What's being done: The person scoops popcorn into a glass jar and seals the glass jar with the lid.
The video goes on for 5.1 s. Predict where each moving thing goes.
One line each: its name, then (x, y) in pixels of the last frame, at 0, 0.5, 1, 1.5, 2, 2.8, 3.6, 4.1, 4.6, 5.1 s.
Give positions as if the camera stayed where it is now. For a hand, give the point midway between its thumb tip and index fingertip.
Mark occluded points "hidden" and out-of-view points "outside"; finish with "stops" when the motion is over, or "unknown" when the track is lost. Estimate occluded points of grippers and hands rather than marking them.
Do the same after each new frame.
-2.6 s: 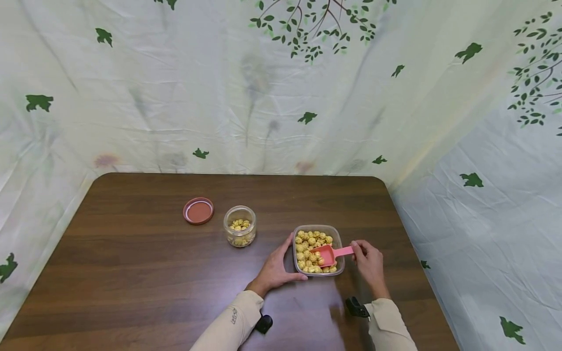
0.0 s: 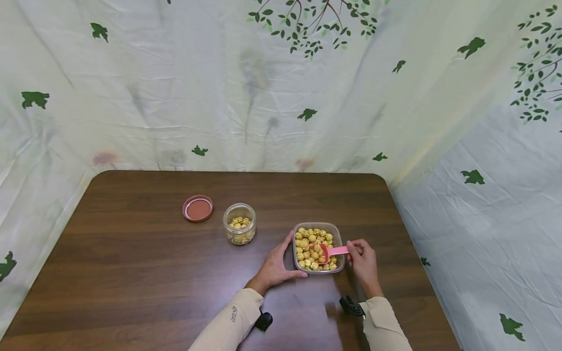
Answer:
pink plastic scoop: (327, 253) (329, 252) (330, 251) (332, 249) (333, 246) (334, 239) (327, 226) (320, 214) (313, 209) (302, 205)
right hand: (340, 244) (344, 245) (347, 246) (349, 245) (350, 242) (351, 236) (347, 222) (340, 212) (331, 206) (320, 202)

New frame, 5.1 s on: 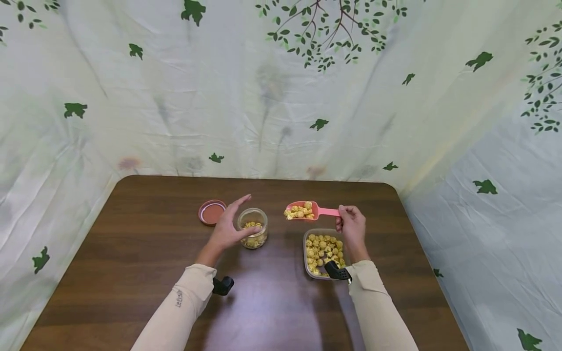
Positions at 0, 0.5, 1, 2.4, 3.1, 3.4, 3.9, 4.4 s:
pink plastic scoop: (313, 211) (301, 210) (291, 211) (278, 214) (275, 211) (276, 211) (278, 212) (284, 211)
left hand: (247, 212) (240, 219) stops
right hand: (332, 208) (319, 206) (309, 207) (295, 207) (289, 200) (290, 201) (294, 203) (303, 204)

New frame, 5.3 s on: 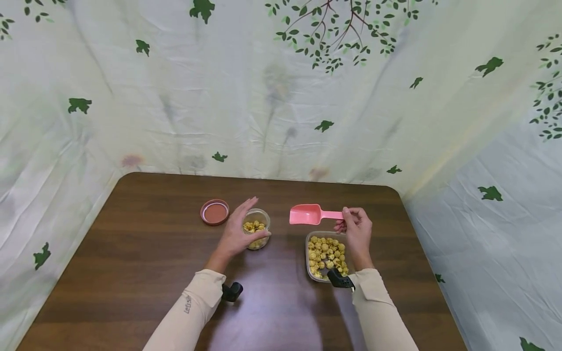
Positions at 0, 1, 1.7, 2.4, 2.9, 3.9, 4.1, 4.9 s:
pink plastic scoop: (314, 214) (340, 228) (352, 237) (355, 241) (354, 242) (350, 243) stops
left hand: (256, 216) (279, 226) (291, 236) (296, 247) (300, 255) (305, 259) stops
right hand: (335, 210) (362, 223) (374, 233) (376, 238) (372, 239) (368, 239) stops

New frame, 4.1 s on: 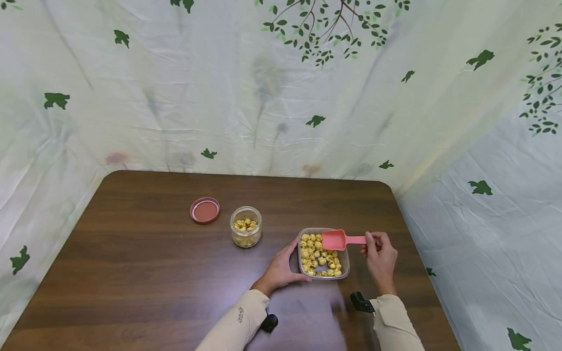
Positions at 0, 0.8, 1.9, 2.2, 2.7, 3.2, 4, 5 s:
pink plastic scoop: (342, 240) (339, 240) (336, 240) (334, 241) stops
right hand: (358, 236) (356, 235) (350, 234) (348, 234) (344, 234) (341, 237) (339, 238) (345, 240)

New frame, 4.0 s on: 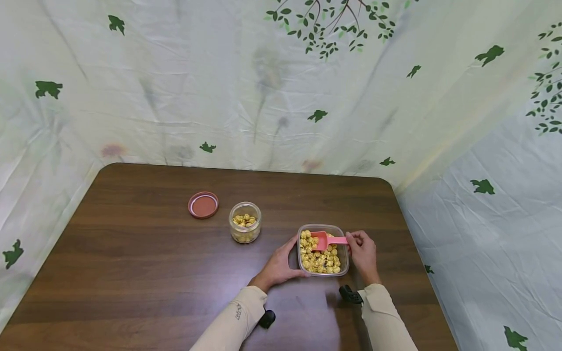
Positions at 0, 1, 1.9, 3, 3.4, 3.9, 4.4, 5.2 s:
pink plastic scoop: (327, 241) (331, 240) (333, 240) (333, 235) (331, 230) (327, 220) (317, 212) (296, 207)
right hand: (339, 235) (345, 237) (351, 239) (352, 233) (350, 227) (346, 218) (336, 210) (316, 203)

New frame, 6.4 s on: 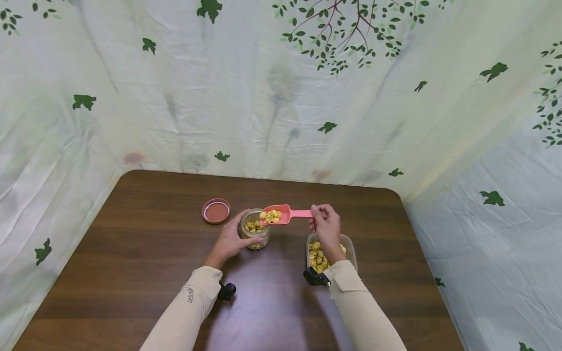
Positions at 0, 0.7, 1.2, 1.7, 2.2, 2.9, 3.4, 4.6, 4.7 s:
pink plastic scoop: (285, 214) (281, 214) (280, 214) (288, 214) (304, 214) (324, 220) (338, 227) (352, 246) (351, 247)
left hand: (248, 224) (248, 225) (248, 224) (247, 224) (249, 218) (268, 216) (283, 227) (300, 251) (300, 253)
right hand: (304, 208) (298, 206) (296, 205) (306, 207) (324, 208) (345, 214) (358, 222) (371, 239) (370, 239)

